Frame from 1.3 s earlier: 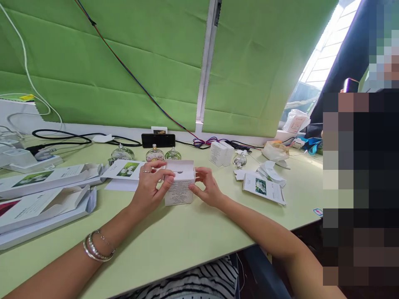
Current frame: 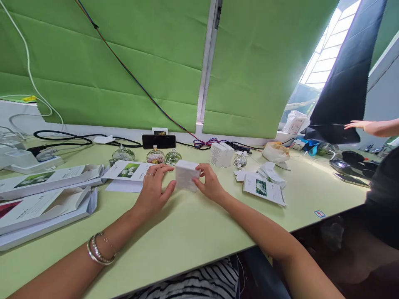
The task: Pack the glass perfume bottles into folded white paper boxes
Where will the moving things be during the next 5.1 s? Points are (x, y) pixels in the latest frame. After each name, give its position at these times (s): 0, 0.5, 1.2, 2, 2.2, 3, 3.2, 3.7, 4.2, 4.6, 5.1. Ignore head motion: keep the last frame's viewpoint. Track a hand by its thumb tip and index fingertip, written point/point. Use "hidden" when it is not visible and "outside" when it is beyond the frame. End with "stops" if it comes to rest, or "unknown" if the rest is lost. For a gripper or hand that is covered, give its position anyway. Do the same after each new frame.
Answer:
white printed perfume box: (187, 176) (215, 157) (213, 154) stops
white printed perfume box: (127, 170) (127, 170) (131, 171) (178, 194) (179, 194) (180, 189) (180, 189) (180, 190) (179, 190) (183, 193) (204, 171)
plain white paper box liner: (123, 186) (123, 186) (123, 186) (123, 186) (123, 186) (123, 186) (123, 186) (123, 186) (123, 186) (123, 186) (138, 180)
left hand: (172, 180)/(173, 170) (178, 197)/(179, 194) (149, 184)/(157, 185) (179, 203)/(178, 179) (178, 204)/(174, 179) (178, 196)/(172, 177) (178, 197)/(172, 178) (178, 199)/(173, 179) (177, 200)/(173, 180) (181, 200)/(178, 181) (166, 192)/(155, 188)
right hand: (194, 178)/(196, 169) (215, 167)/(213, 163) (211, 172)/(209, 166) (201, 173)/(198, 175) (198, 183)/(196, 182) (206, 202)/(195, 176) (201, 199)/(194, 174) (198, 198)/(196, 184) (194, 201)/(193, 179) (190, 208)/(183, 183) (212, 175)/(208, 168)

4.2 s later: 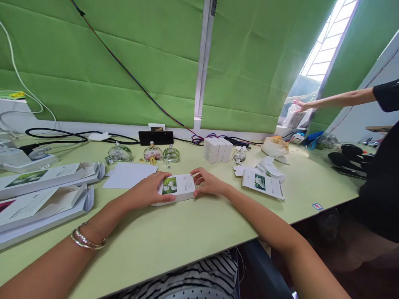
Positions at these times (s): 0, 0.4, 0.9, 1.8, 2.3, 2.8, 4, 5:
white printed perfume box: (176, 187) (180, 190) (202, 168) (206, 167) (206, 167) (206, 167) (188, 169) (184, 182)
plain white paper box liner: (129, 175) (129, 175) (133, 177) (175, 196) (175, 195) (175, 195) (165, 205) (165, 205)
left hand: (175, 197)/(171, 177) (179, 197)/(176, 177) (164, 189)/(153, 185) (171, 211)/(176, 183) (173, 210)/(176, 182) (175, 209)/(176, 182) (169, 173)/(174, 166) (181, 200)/(179, 165)
right hand: (193, 197)/(191, 175) (189, 204)/(181, 179) (210, 171)/(206, 164) (186, 212)/(178, 184) (187, 210)/(179, 183) (184, 211)/(178, 181) (192, 189)/(191, 159) (187, 198)/(182, 172)

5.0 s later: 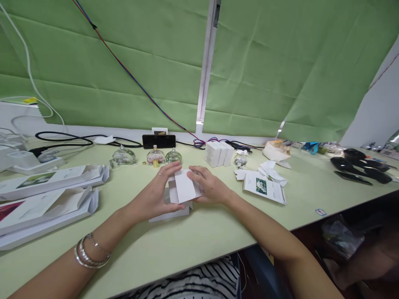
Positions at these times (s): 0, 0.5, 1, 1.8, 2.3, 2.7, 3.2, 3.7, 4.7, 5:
white printed perfume box: (187, 185) (198, 168) (201, 176) (200, 181) (200, 182) (199, 183) (201, 184) (191, 190) (181, 190) (179, 187)
plain white paper box liner: (170, 210) (174, 202) (171, 192) (173, 187) (173, 189) (171, 188) (172, 190) (171, 192) (181, 181) (179, 178)
left hand: (184, 202)/(182, 168) (178, 210)/(176, 168) (163, 207)/(167, 178) (169, 202)/(170, 173) (164, 206)/(172, 174) (160, 205)/(171, 174) (161, 206)/(172, 174) (174, 203)/(178, 171) (183, 195)/(182, 176) (184, 195)/(178, 169)
right hand: (189, 201)/(185, 175) (199, 184)/(202, 160) (210, 187)/(201, 168) (207, 194)/(197, 171) (206, 195)/(197, 172) (207, 195)/(196, 173) (207, 198)/(195, 173) (198, 206)/(189, 175) (181, 203)/(180, 181) (182, 200)/(182, 179)

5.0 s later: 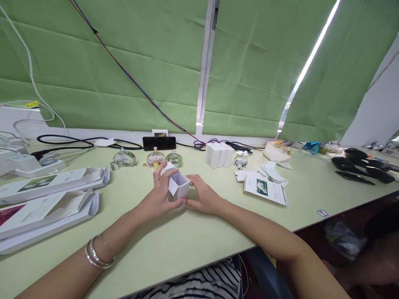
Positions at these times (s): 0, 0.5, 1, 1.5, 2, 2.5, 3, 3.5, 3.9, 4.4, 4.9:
white printed perfume box: (180, 189) (173, 178) (139, 167) (135, 172) stops
plain white paper box liner: (179, 180) (172, 171) (132, 161) stops
round green-tinted glass perfume bottle: (174, 159) (174, 159) (174, 159) (174, 159) (183, 171) (181, 185) stops
small silver bottle collar: hidden hidden (171, 172) (171, 172) (173, 173) (175, 173) (177, 173) (189, 171) (182, 176) stops
left hand: (185, 197)/(178, 171) (179, 188)/(151, 159) (152, 165)/(105, 150) (178, 198)/(185, 201) (174, 186)/(172, 173) (180, 192)/(177, 189) (178, 195)/(175, 194) stops
right hand: (182, 202)/(182, 180) (187, 196)/(185, 173) (192, 192)/(189, 175) (180, 165)/(185, 156) (186, 173)/(187, 170) (183, 169)/(179, 172) (177, 175)/(174, 174) (189, 172)/(189, 170) (183, 178)/(182, 176) stops

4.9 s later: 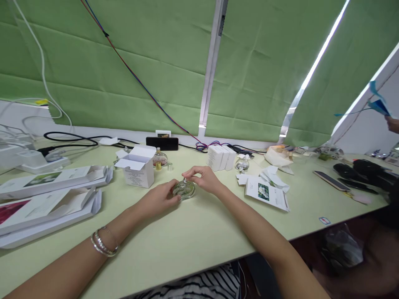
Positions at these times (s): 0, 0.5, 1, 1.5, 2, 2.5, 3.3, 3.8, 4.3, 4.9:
white printed perfume box: (139, 171) (139, 171) (139, 171) (139, 171) (141, 168) (149, 167) (148, 168) (148, 166) (163, 169) (185, 189)
plain white paper box liner: (137, 159) (137, 159) (137, 159) (137, 159) (138, 161) (146, 161) (144, 162) (145, 160) (164, 163) (170, 170)
round green-tinted glass perfume bottle: (184, 189) (184, 190) (184, 189) (184, 190) (183, 188) (186, 185) (185, 187) (185, 187) (185, 186) (189, 174)
small clear bottle cap: (170, 166) (170, 166) (170, 166) (170, 166) (170, 166) (170, 166) (182, 166) (186, 175) (187, 174) (203, 173)
left hand: (180, 196)/(177, 195) (181, 196)/(176, 195) (181, 196)/(177, 194) (180, 192)/(178, 189) (154, 167)/(135, 156) (162, 171)/(127, 152) (159, 171)/(127, 153) (159, 170)/(128, 153) (167, 176)/(145, 157) (184, 195)/(182, 187)
right hand: (185, 178)/(184, 179) (186, 178)/(184, 180) (186, 178)/(184, 180) (185, 181)/(184, 180) (185, 193)/(182, 171) (188, 191)/(184, 174) (182, 163)/(182, 161) (186, 181)/(185, 172) (185, 188)/(185, 171) (190, 177)/(200, 158)

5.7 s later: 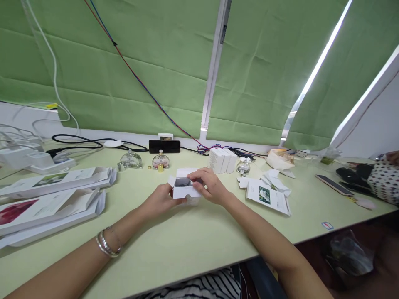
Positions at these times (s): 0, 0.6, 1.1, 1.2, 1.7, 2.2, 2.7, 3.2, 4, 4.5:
left hand: (186, 198)/(182, 195) (185, 197)/(182, 182) (178, 185)/(166, 177) (179, 185)/(166, 178) (179, 184)/(179, 179) (175, 180)/(175, 183) (175, 180)/(174, 183) (175, 180)/(176, 180) (177, 181)/(180, 181) (177, 182)/(178, 180)
right hand: (193, 183)/(189, 182) (197, 174)/(195, 172) (195, 177)/(206, 171) (196, 177)/(208, 172) (205, 168)/(196, 178) (198, 175)/(197, 177) (198, 177)/(197, 180) (199, 176)/(196, 181) (199, 177)/(193, 180) (195, 191)/(188, 180)

